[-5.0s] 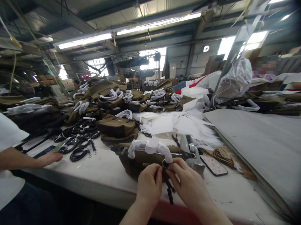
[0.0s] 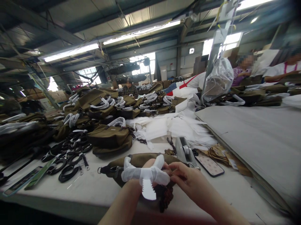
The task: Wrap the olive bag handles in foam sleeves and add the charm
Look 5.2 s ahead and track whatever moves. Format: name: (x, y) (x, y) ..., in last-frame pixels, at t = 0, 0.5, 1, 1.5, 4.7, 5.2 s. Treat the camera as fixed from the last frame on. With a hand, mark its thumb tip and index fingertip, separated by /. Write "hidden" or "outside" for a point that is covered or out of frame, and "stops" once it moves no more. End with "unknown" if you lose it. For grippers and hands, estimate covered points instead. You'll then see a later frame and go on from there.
dark braided charm with ring: (166, 197) (166, 197) (166, 197) (164, 194) (165, 188) (165, 189)
right hand: (172, 176)/(168, 170) (173, 172)/(165, 167) (177, 171)/(174, 167) (165, 188)/(170, 192) outside/(182, 210) (163, 191)/(166, 186)

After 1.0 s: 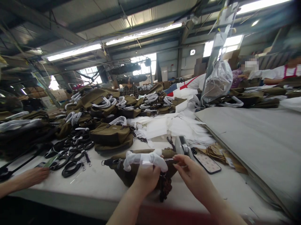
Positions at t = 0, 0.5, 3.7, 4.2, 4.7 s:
white foam wrapping sheet: hidden hidden (154, 220) (147, 218) (161, 207)
left hand: (158, 162)/(159, 166) (166, 192)/(163, 183) (147, 202)/(151, 201) (144, 199)/(148, 194) (160, 182)/(165, 180)
right hand: (176, 165)/(174, 163) (165, 182)/(169, 185) (187, 224)/(180, 202) (163, 185)/(166, 180) (172, 196)/(170, 183)

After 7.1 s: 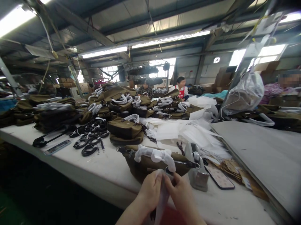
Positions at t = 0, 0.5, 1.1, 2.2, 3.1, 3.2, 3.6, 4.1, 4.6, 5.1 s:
white foam wrapping sheet: (162, 195) (166, 184) (158, 203) (158, 200) (161, 199) (160, 199) (161, 194) (161, 190) stops
left hand: (162, 172)/(166, 180) (180, 190)/(167, 175) (165, 178)/(169, 187) (165, 181)/(169, 181) (168, 179)/(170, 182) (168, 180)/(169, 184) (169, 182)/(170, 188) (167, 181)/(167, 188) (169, 180)/(168, 188) (168, 178)/(168, 188)
right hand: (164, 174)/(165, 180) (165, 172)/(162, 182) (164, 178)/(161, 182) (167, 177)/(168, 181) (169, 175)/(168, 176) (169, 175)/(166, 175) (168, 171)/(168, 178) (207, 165)/(207, 169) (204, 172)/(202, 173) (206, 182)/(205, 188)

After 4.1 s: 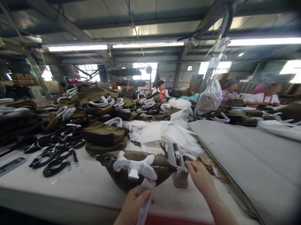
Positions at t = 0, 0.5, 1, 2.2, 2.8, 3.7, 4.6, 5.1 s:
white foam wrapping sheet: (145, 201) (146, 200) (145, 202) (139, 218) (143, 214) (143, 203) (143, 199) (135, 203)
left hand: (150, 189)/(151, 197) (152, 188)/(152, 196) (152, 186)/(152, 196) (146, 178)/(152, 198) (147, 215)/(149, 204) (135, 212)/(138, 190) (135, 209)/(139, 193) (127, 217)/(123, 197)
right hand: (187, 164)/(187, 168) (184, 172)/(183, 173) (186, 181)/(186, 187) (150, 179)/(155, 200) (148, 200)/(145, 205) (144, 195)/(144, 209) (139, 199)/(140, 206) (142, 181)/(141, 191)

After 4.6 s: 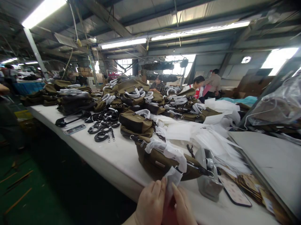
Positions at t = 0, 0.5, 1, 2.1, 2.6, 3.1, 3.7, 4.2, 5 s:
white foam wrapping sheet: (171, 186) (161, 186) (163, 186) (165, 193) (166, 190) stops
left hand: (162, 191)/(166, 180) (154, 193)/(150, 176) (150, 200)/(162, 195) (163, 204)/(166, 209) unknown
right hand: (168, 185)/(166, 191) (170, 171)/(167, 179) (172, 170)/(169, 182) (172, 181)/(172, 189) (216, 173)/(213, 178) (221, 190)/(219, 193) (164, 200)/(164, 215) (172, 204)/(167, 211) (168, 200)/(165, 207)

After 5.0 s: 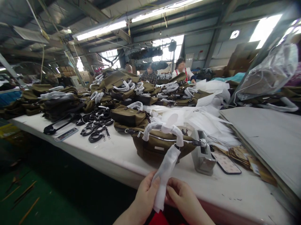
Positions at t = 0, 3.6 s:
white foam wrapping sheet: (165, 176) (172, 161)
left hand: (159, 175)/(161, 172) (136, 136)/(135, 136)
right hand: (165, 186)/(163, 192) (184, 151)/(189, 136)

